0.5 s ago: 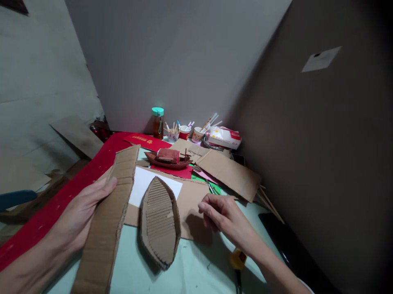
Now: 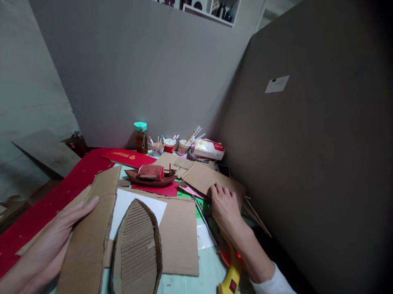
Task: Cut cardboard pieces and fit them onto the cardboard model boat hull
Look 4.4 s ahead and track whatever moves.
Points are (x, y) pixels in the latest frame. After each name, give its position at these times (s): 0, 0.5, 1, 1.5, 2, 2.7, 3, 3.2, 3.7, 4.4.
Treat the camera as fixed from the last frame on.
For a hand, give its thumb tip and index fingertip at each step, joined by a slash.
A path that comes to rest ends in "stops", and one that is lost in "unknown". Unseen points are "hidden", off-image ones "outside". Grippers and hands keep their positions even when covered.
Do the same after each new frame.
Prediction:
long creased cardboard strip: (93, 233) (95, 234) (96, 231) (100, 229) (102, 230) (76, 253) (91, 293) outside (126, 242) (122, 233)
large cardboard sheet with blue print: (212, 181) (233, 160) (237, 175) (225, 196) stops
small curved cardboard piece: hidden (196, 166) (196, 166) (188, 163) (199, 142) (220, 173) (224, 177) stops
left hand: (107, 209)/(110, 190) (109, 212)/(111, 198) (108, 214)/(109, 200) (109, 207)/(109, 197) (110, 207)/(104, 199) (102, 201)/(108, 191) (120, 245)/(138, 233) (119, 270)/(136, 246) (106, 243)/(105, 238) (129, 222)/(137, 209)
right hand: (209, 199)/(210, 190) (249, 178)/(246, 166) (248, 167)/(248, 162) (194, 171)/(196, 164) (207, 156)/(209, 151) (222, 168)/(223, 164) (165, 204)/(161, 205) (154, 227)/(153, 229) (172, 208)/(172, 205) (153, 218)/(155, 212)

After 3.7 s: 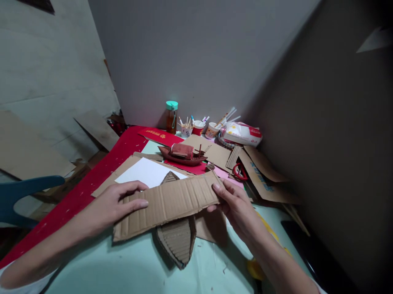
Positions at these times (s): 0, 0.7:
left hand: (151, 201)/(149, 198) (172, 188)/(175, 180)
right hand: (210, 184)/(207, 182) (194, 189)/(192, 185)

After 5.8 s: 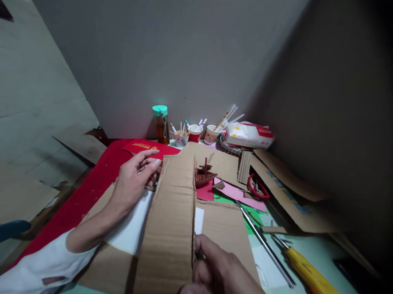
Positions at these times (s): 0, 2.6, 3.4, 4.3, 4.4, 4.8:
long creased cardboard strip: (171, 229) hidden hidden hidden outside outside

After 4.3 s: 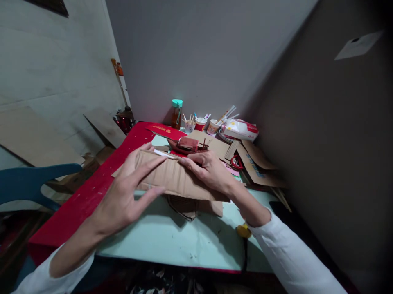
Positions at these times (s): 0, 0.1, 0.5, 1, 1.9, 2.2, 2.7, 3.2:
long creased cardboard strip: (175, 178) (177, 178) (174, 184) (180, 174) (186, 174) (185, 177) (184, 179) (191, 171)
left hand: (164, 178)/(165, 153) (166, 187)/(171, 156) (149, 190)/(168, 164) (155, 181)/(160, 156) (173, 184)/(167, 154) (167, 189)/(168, 157) (168, 188)/(168, 156) (176, 184)/(169, 150)
right hand: (182, 158)/(197, 172) (179, 159)/(193, 173) (191, 189)/(184, 161) (203, 181)/(191, 151) (196, 182)/(198, 158) (193, 179)/(197, 162) (194, 185)/(197, 163) (203, 175)/(208, 157)

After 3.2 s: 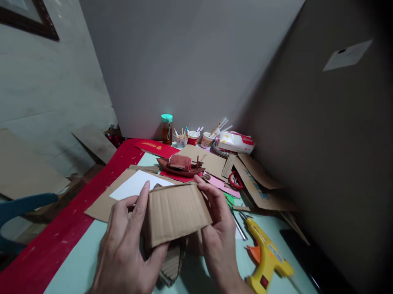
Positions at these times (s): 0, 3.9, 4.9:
long creased cardboard strip: (177, 212) (148, 203) (147, 209)
red-handled scissors: (236, 180) (268, 178) (200, 234)
left hand: (159, 231)/(146, 186) (159, 197)/(155, 183) (152, 195)/(169, 186)
right hand: (194, 215)/(199, 189) (277, 163)/(277, 168) (204, 266)/(193, 217)

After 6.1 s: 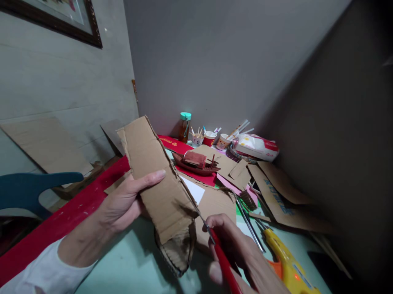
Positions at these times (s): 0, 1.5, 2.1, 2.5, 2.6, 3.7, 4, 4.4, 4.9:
long creased cardboard strip: (156, 178) (162, 187) (164, 194) (168, 197) (169, 200) (189, 281) (193, 264) (199, 251) (208, 253)
red-handled scissors: hidden (216, 245) (218, 249) (223, 257) (227, 265) outside outside outside outside
left hand: (166, 177)/(166, 165) (176, 183)/(173, 173) (181, 189)/(175, 178) (186, 194)/(176, 171) (188, 196)/(178, 173) outside/(205, 227) (235, 282)/(209, 216) (239, 271)/(204, 207) (245, 266)/(218, 220)

